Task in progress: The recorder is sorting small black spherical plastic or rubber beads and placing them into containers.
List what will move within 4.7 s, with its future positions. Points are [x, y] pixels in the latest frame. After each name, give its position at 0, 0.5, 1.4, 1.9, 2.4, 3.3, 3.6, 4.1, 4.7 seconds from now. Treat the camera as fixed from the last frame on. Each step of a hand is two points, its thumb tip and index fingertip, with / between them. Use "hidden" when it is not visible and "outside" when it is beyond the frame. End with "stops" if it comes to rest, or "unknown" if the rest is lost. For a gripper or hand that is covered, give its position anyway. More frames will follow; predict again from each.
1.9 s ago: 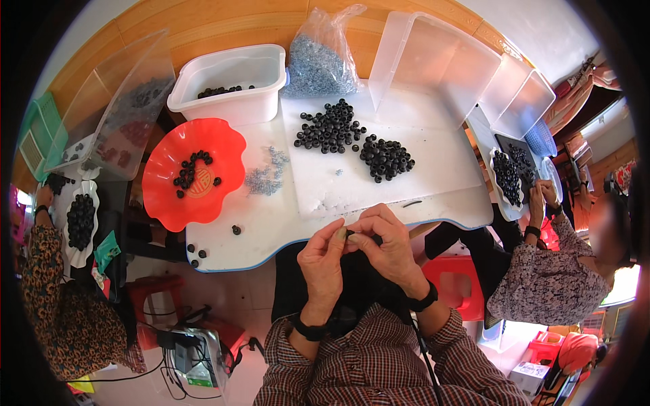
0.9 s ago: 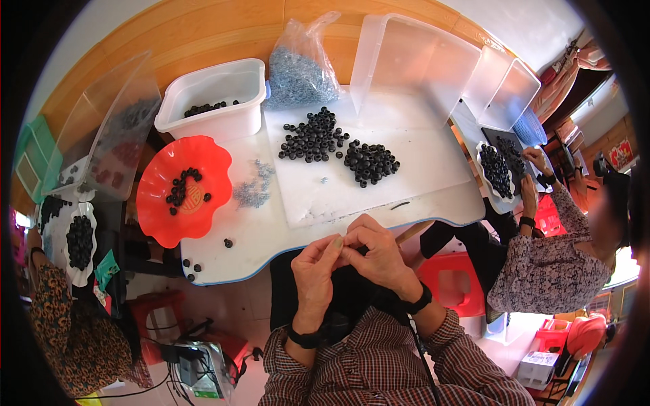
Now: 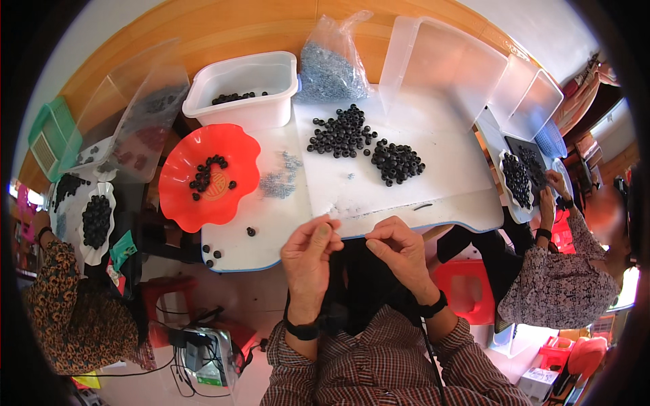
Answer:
black bead: [293, 220] [217, 194] hidden hidden hidden hidden hidden hidden hidden
black bead: hidden hidden [368, 204] hidden hidden hidden [345, 224] hidden hidden
small translucent plastic insert: [348, 176] [348, 176] [348, 176] [348, 176] [348, 176] [348, 176] [349, 176] [357, 183] [352, 208]
left hand: [325, 227]/[329, 217] [211, 194]/[218, 186] [351, 218]/[351, 210] [340, 221]/[343, 214] [338, 220]/[341, 213] [340, 222]/[343, 215] [339, 222]/[344, 215] [338, 221]/[343, 215] [342, 217]/[344, 208]
right hand: [371, 243]/[370, 237] [381, 212]/[380, 208] [374, 208]/[377, 202] [386, 189]/[386, 182] [411, 219]/[418, 214] [361, 179]/[360, 172] [356, 177]/[358, 179] [366, 186]/[364, 184] [360, 203]/[361, 206]

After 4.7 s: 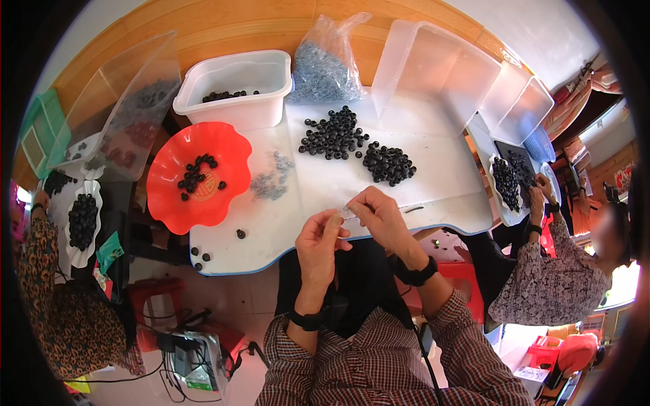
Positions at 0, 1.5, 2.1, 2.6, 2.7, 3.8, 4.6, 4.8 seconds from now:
left hand: [335, 219]/[336, 210] [323, 210]/[326, 208] [333, 216]/[334, 213] [324, 210]/[329, 217] [323, 209]/[328, 215] [335, 217]/[343, 226] [333, 225]/[342, 216] [334, 226]/[341, 217]
right hand: [353, 205]/[354, 208] [349, 202]/[350, 198] [345, 216]/[341, 224] [347, 211]/[350, 209] [345, 207]/[348, 205] [350, 227]/[348, 219] [369, 221]/[368, 218] [370, 223]/[369, 221]

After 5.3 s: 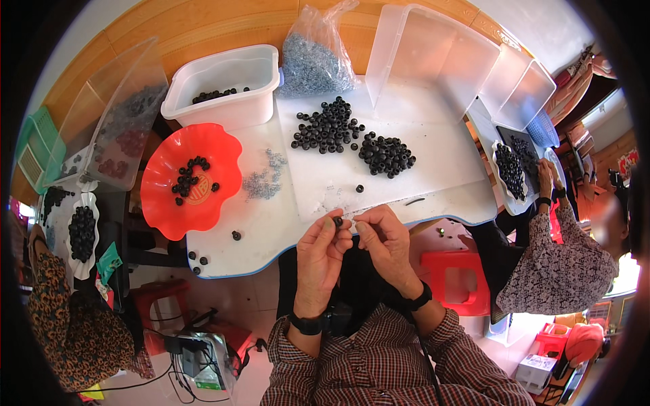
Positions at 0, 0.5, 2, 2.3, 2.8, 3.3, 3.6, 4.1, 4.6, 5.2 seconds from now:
right hand: [361, 225]/[359, 221] [353, 227]/[352, 221] [370, 196]/[369, 190] [361, 216]/[361, 212] [369, 210]/[371, 208] [390, 193]/[391, 189] [380, 187]/[380, 182] [366, 190]/[366, 185] [361, 189]/[362, 187] [384, 176]/[384, 174]

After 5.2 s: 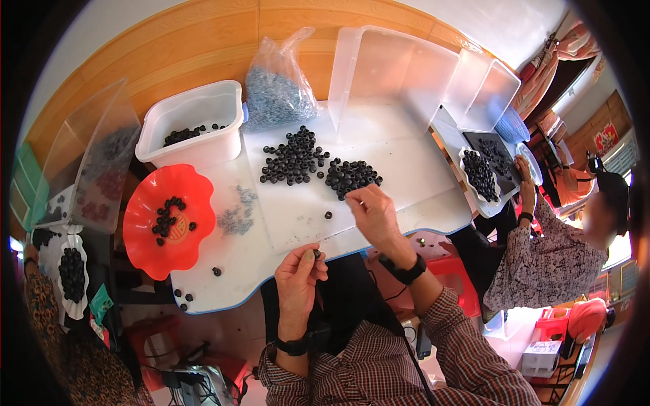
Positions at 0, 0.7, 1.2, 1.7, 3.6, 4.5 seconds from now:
black bead: [317, 254] [318, 252] [317, 252] [317, 252] [331, 259] [330, 260]
left hand: [309, 252]/[316, 245] [310, 252]/[318, 245] [309, 252]/[318, 245] [309, 252]/[317, 245] [321, 258]/[327, 249] [321, 258]/[324, 247]
right hand: [352, 200]/[352, 198] [385, 188]/[383, 180] [380, 189]/[381, 184] [385, 196]/[384, 191] [337, 263]/[337, 255] [337, 263]/[334, 255]

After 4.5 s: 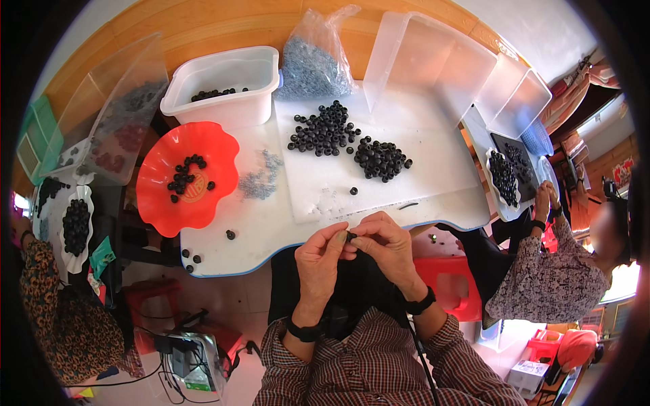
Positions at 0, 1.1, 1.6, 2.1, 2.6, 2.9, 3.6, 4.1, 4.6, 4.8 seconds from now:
black bead: [350, 236] hidden [337, 237] [329, 238] [251, 218] [207, 205] hidden hidden hidden hidden
left hand: [342, 233]/[346, 223] [345, 238]/[346, 229] [327, 234]/[338, 226] [318, 234]/[329, 225] [243, 211]/[250, 204] [198, 204]/[209, 197] [269, 203]/[265, 199] [317, 194]/[318, 185] [334, 207]/[332, 206] [356, 222]/[355, 225]
right hand: [357, 241]/[355, 232] [352, 243]/[355, 235] [355, 247]/[356, 239] [353, 246]/[353, 241] [346, 246]/[345, 241] [347, 246]/[346, 242] [337, 373]/[316, 373] outside [365, 235]/[363, 222] [366, 229]/[364, 217]

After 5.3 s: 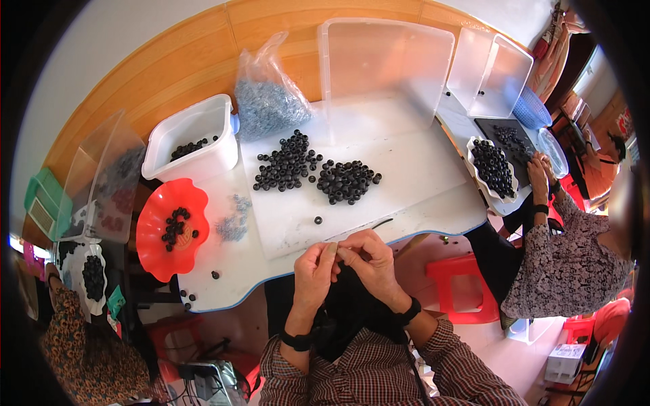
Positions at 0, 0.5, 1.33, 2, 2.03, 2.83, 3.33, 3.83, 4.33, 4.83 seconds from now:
black bead: [318, 220] [318, 220] [324, 223] [318, 249] [318, 250] [317, 259] [322, 264] stops
left hand: [333, 246]/[339, 251] [295, 238]/[293, 231] [326, 227]/[322, 217] [313, 252]/[317, 238] [313, 253]/[316, 239] [313, 261]/[317, 247] [319, 265]/[323, 251] stops
right hand: [344, 251]/[344, 245] [350, 237]/[351, 234] [349, 240]/[351, 236] [351, 243]/[352, 240] [350, 244]/[352, 241] [330, 262]/[327, 253] [332, 265]/[333, 261] [333, 263]/[336, 261] [340, 252]/[343, 249] [349, 226]/[351, 223]

